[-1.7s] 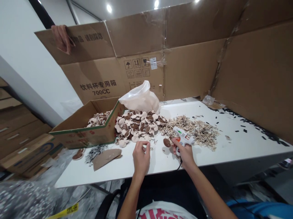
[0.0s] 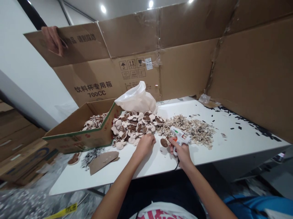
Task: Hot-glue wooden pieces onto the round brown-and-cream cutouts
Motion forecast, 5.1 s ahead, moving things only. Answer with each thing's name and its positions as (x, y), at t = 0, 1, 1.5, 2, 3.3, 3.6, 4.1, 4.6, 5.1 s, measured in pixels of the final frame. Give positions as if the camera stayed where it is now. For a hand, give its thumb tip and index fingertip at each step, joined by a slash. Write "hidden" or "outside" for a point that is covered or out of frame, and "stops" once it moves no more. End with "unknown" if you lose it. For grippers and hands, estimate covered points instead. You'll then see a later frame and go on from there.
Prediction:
white hot glue gun: (181, 137) (180, 139) (181, 139) (181, 138) (177, 138) (177, 138) (175, 138) stops
brown-and-cream bunny cutout: (164, 143) (164, 144) (164, 144) (165, 143) (162, 145) (161, 145) (161, 146) (160, 147) (158, 148)
left hand: (154, 141)/(155, 142) (92, 152)/(92, 151) (122, 147)/(121, 146) (149, 151)/(151, 151) (160, 149)/(161, 149) (161, 149)/(161, 149) (160, 149)/(160, 150) (157, 149)/(155, 146) (160, 150)/(161, 154)
right hand: (170, 138)/(172, 141) (169, 140)/(171, 143) (169, 140)/(171, 142) (170, 139)/(172, 142) (167, 140)/(169, 142) (166, 140)/(168, 142) (165, 141)/(167, 143) (165, 142)/(167, 143) (164, 144)/(165, 145)

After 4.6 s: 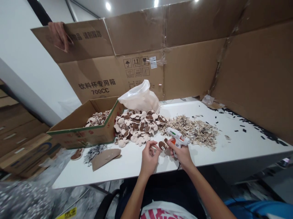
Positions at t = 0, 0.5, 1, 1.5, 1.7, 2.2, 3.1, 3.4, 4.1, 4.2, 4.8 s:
left hand: (160, 148)/(158, 144) (163, 148)/(163, 153) (161, 148)/(162, 154) (159, 147)/(162, 152) (161, 147)/(161, 153) (158, 146)/(158, 153) (162, 149)/(163, 147) (153, 145)/(156, 151) (161, 147)/(161, 151) (162, 147)/(162, 154) (161, 148)/(162, 153)

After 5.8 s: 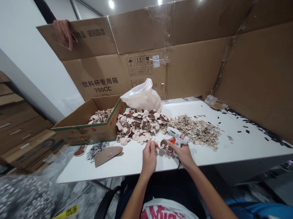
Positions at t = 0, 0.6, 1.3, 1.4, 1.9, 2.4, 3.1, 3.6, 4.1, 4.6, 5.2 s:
left hand: (154, 142)/(158, 147) (162, 145)/(163, 153) (163, 146)/(164, 153) (163, 146)/(163, 153) (163, 147)/(164, 152) (163, 148)/(163, 154) (163, 146)/(162, 154) (163, 147)/(162, 155) (160, 146)/(162, 156) (161, 146)/(161, 156) (165, 150)/(166, 146)

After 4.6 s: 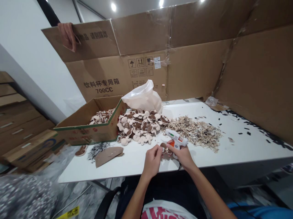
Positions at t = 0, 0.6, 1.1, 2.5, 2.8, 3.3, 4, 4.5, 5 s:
brown-and-cream bunny cutout: hidden hidden hidden hidden hidden hidden (152, 150) (156, 145) (151, 145)
left hand: (162, 147)/(161, 157) (166, 151)/(166, 147) (164, 149)/(161, 146) unknown
right hand: (167, 144)/(169, 143) (168, 144)/(169, 143) (172, 140)/(171, 143) stops

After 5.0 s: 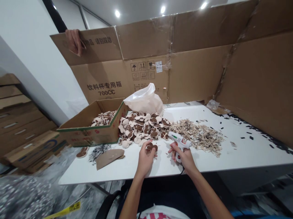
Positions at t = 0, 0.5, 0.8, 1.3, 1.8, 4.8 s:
white hot glue gun: (180, 142) (178, 143) (175, 146) (171, 148) (170, 148) (199, 144)
right hand: (173, 144)/(172, 147) (171, 146)/(170, 151) (168, 149)/(168, 157) (166, 154)/(169, 163) (166, 154)/(168, 162) (196, 140)/(190, 139)

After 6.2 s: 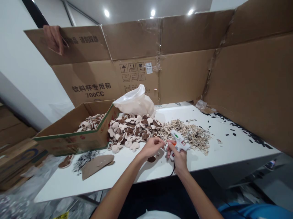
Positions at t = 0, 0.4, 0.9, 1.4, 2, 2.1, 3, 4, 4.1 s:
left hand: (166, 143)/(165, 146) (164, 144)/(163, 147) (158, 144)/(156, 147) (154, 144)/(153, 147) (155, 146)/(154, 148) (156, 145)/(156, 148) (163, 141)/(163, 144) (162, 142)/(163, 143) (161, 140)/(161, 141)
right hand: (169, 142)/(169, 143) (169, 141)/(170, 144) (175, 140)/(175, 143) (173, 141)/(172, 142) (166, 144)/(170, 143) (166, 144)/(170, 143) (164, 145)/(168, 144) stops

